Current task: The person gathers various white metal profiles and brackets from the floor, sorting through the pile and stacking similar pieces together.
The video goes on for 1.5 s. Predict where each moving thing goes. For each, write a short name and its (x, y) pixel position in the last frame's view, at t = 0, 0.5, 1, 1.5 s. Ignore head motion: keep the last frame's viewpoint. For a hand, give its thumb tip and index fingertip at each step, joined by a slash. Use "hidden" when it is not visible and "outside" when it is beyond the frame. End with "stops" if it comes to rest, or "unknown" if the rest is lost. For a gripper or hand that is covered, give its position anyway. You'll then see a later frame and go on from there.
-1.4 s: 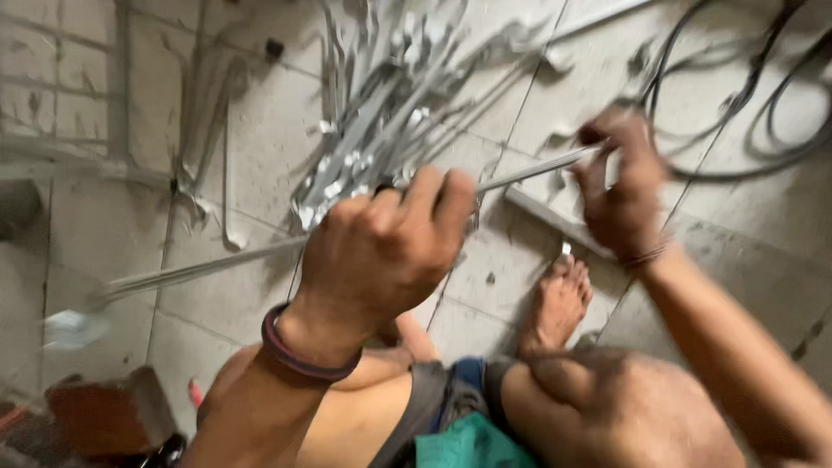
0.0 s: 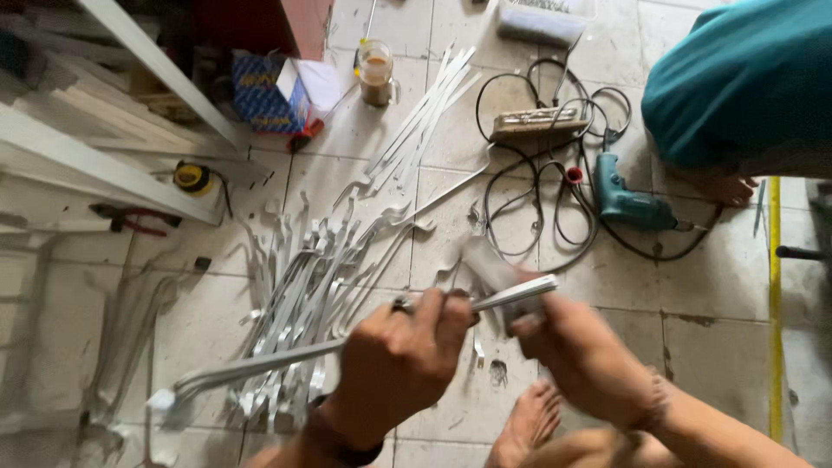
bundle of bent white metal strips: (354, 343) (343, 420) (436, 375) (428, 365)
white metal profile with holes: (514, 292) (590, 342) (637, 300) (583, 319)
left hand: (468, 318)/(454, 307) (444, 349)/(442, 342) (488, 331)/(498, 327) (500, 322)/(506, 303)
right hand: (531, 325)/(510, 272) (586, 341)/(569, 273) (635, 320)/(613, 253) (590, 330)/(572, 272)

